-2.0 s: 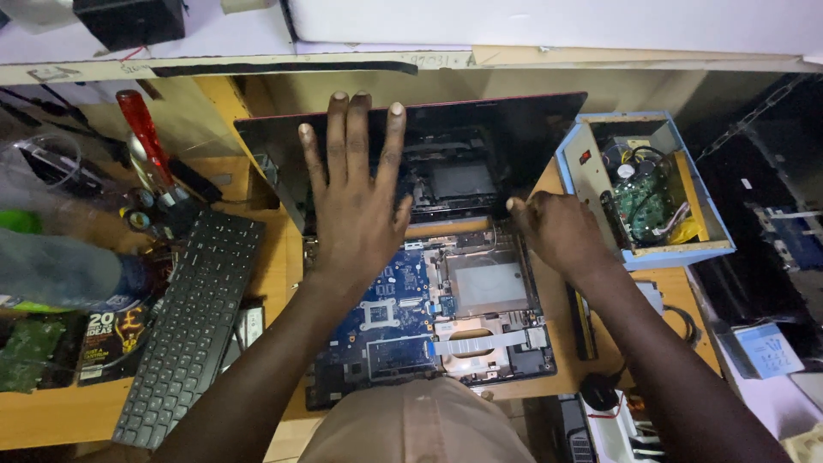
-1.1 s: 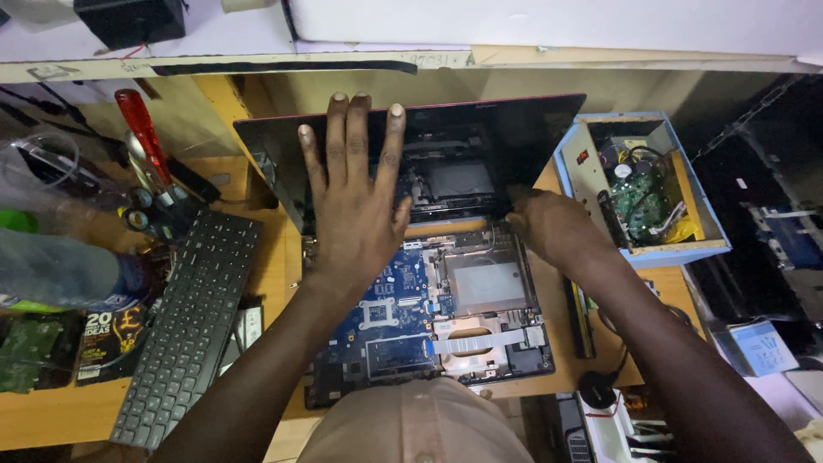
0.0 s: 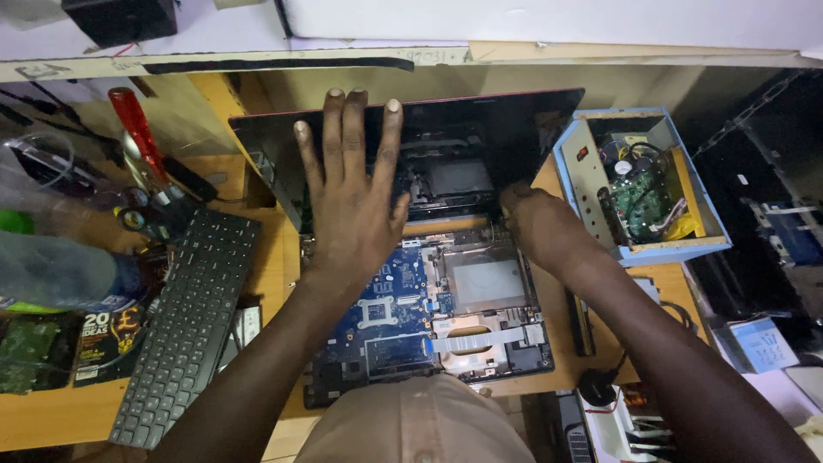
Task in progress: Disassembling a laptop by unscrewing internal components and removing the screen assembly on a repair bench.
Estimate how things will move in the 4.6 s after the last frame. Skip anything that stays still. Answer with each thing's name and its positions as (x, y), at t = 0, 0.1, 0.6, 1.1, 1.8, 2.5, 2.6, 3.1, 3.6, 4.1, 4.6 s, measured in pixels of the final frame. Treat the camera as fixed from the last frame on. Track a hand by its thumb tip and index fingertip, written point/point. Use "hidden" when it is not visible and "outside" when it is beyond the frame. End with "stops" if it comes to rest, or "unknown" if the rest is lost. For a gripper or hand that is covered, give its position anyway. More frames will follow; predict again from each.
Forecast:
black Lenovo laptop screen assembly: (411, 161) (411, 159) (410, 157) (405, 161) (398, 161) (386, 192) (386, 192) (387, 193) (396, 200) (396, 215) (404, 201)
small yellow-handled screwdriver: (505, 220) (505, 226) (504, 258) (503, 294) (517, 297) (538, 270) (537, 267) hidden hidden hidden (528, 272)
left hand: (402, 196)/(398, 104) (401, 195)/(397, 103) (403, 166)/(385, 90) (390, 108)/(367, 111) (367, 108)/(342, 110) (345, 152)/(320, 158) (347, 154)/(323, 157) (350, 156)/(324, 159) (351, 169)/(327, 172) (347, 203)/(318, 207) (357, 142)/(338, 137)
right hand: (508, 210)/(515, 217) (523, 214)/(530, 225) (525, 215)/(522, 216) (487, 293)/(489, 291) (501, 288)/(499, 297) (535, 270)/(525, 285) (540, 272)/(535, 279) (534, 272)/(538, 272) (495, 245)/(485, 250) (501, 250)/(491, 257) (515, 279)/(500, 294)

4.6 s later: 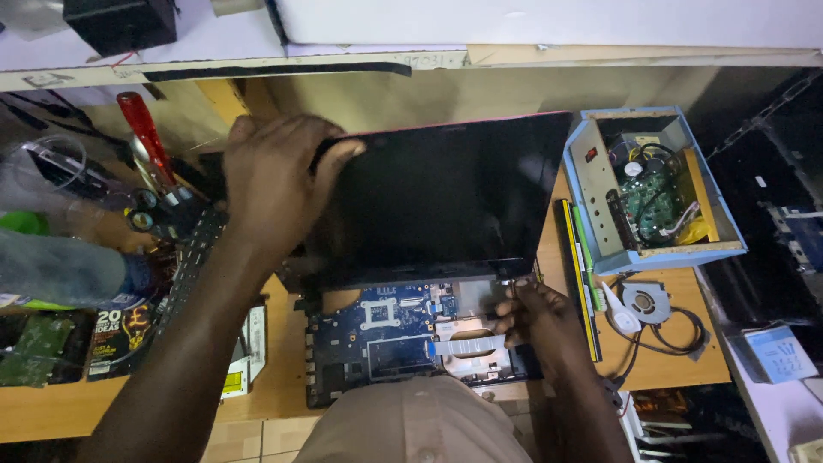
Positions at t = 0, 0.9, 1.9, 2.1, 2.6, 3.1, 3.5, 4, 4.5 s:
black Lenovo laptop screen assembly: (409, 203) (417, 216) (400, 198) (399, 183) (392, 185) (394, 184) (390, 180) (392, 185) (384, 186)
left hand: (361, 144)/(343, 139) (406, 143)/(393, 147) (382, 103)/(366, 133) (372, 103)/(353, 124) (350, 101)/(340, 139) (348, 103)/(337, 132) (344, 104)/(334, 140) (345, 106)/(336, 140) (337, 109)/(324, 145)
right hand: (523, 282)/(508, 297) (522, 286)/(506, 305) (520, 266)/(516, 265) (497, 268)/(493, 261) (481, 253)/(476, 252) (481, 242)/(473, 250) (465, 239)/(454, 245) (450, 262)/(454, 264) (442, 255)/(445, 259)

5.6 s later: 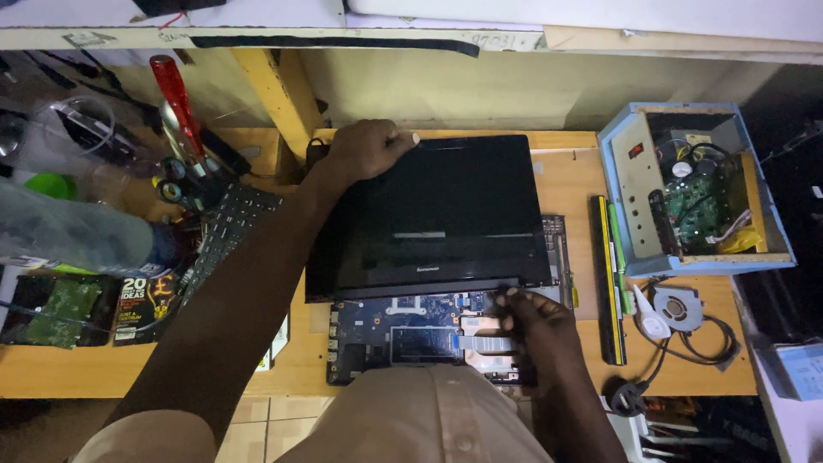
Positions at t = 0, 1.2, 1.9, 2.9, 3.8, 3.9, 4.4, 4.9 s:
left hand: (418, 140)/(394, 152) (396, 153)/(374, 138) (398, 155)/(377, 146) (477, 261)/(473, 218) (525, 290)/(540, 282) (526, 291)/(538, 283) (526, 290)/(536, 290) (529, 292)/(536, 292)
right hand: (513, 293)/(502, 313) (516, 298)/(506, 309) (548, 285)/(541, 291) (540, 281)/(542, 266) (546, 292)/(532, 302) (541, 293)/(533, 302) (531, 298)/(535, 305) (536, 298)/(524, 310)

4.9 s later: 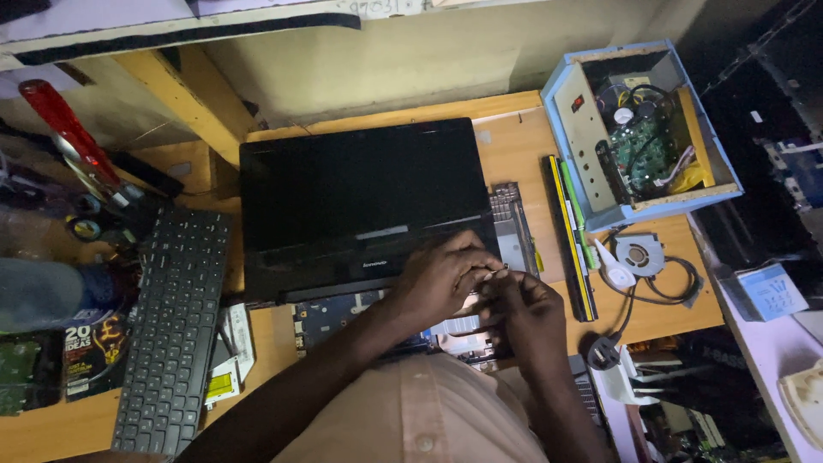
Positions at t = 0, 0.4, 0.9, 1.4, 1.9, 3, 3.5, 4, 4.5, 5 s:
small yellow-handled screwdriver: (538, 253) (538, 253) (538, 253) (538, 253) (538, 253) (538, 253) (538, 253) (543, 259) (548, 264) (553, 269)
left hand: (487, 270)/(495, 269) (482, 269)/(502, 267) (484, 267)/(500, 264) (485, 270)/(499, 266) (480, 274)/(499, 269) (489, 288)/(492, 268) (480, 303)/(479, 294) (506, 298)/(506, 291) (514, 291)/(505, 289) (518, 308)/(514, 307)
right hand: (498, 273)/(489, 287) (506, 274)/(494, 282) (508, 273)/(496, 278) (498, 275)/(497, 277) (503, 273)/(498, 281) (514, 276)/(509, 264) (500, 277)/(500, 265) (507, 291)/(517, 292) (535, 295)/(515, 279) (553, 266)/(555, 261)

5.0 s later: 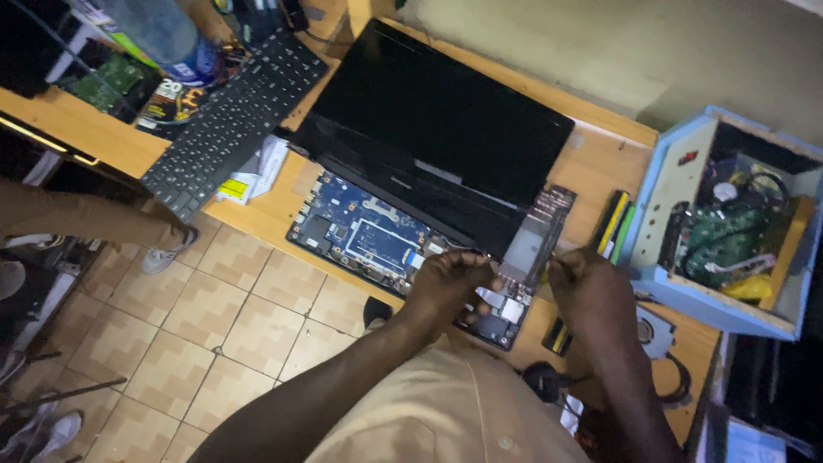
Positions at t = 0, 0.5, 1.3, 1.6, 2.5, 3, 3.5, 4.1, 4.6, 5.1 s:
small yellow-handled screwdriver: (547, 270) (565, 253) (546, 217) (525, 217) (529, 223) (515, 231) (520, 231) stops
right hand: (549, 267)/(554, 269) (548, 271)/(557, 272) (542, 222)/(531, 239) (518, 218)/(513, 236) (522, 214)/(527, 213) (517, 204)/(503, 200) (527, 209)/(513, 207) (525, 202)/(515, 197) (523, 200)/(521, 213) (524, 199)/(508, 198)

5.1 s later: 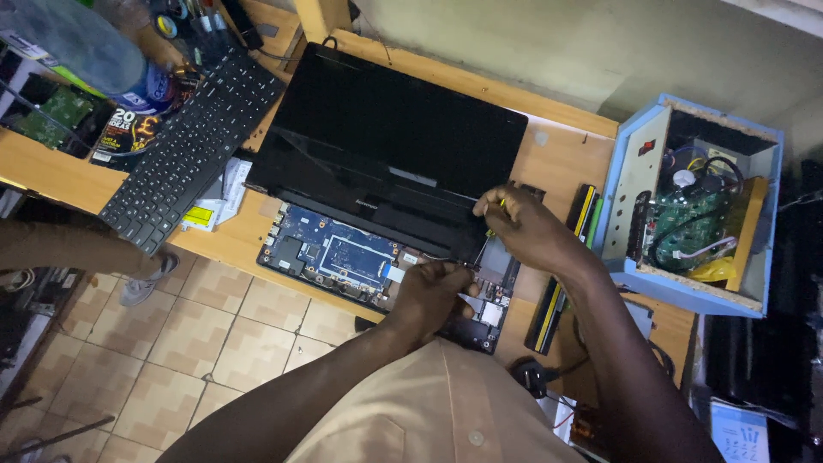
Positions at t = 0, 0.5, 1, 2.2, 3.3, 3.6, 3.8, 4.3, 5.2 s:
small yellow-handled screwdriver: (491, 230) (493, 232) (491, 230) (493, 227) (494, 226) (493, 223) (494, 223) (504, 217) (572, 225)
left hand: (474, 276)/(475, 280) (474, 272)/(475, 280) (472, 273)/(473, 281) (472, 278)/(472, 282) (471, 280)/(474, 281) (472, 281)/(475, 280) (470, 281)/(473, 281) (470, 282)/(473, 283) (485, 301)/(480, 299)
right hand: (491, 204)/(477, 204) (496, 198)/(479, 206) (497, 210)/(481, 209) (488, 218)/(478, 212) (488, 220)/(475, 211) (486, 211)/(477, 210) (487, 219)/(477, 211) (496, 214)/(486, 208) (568, 224)/(569, 209)

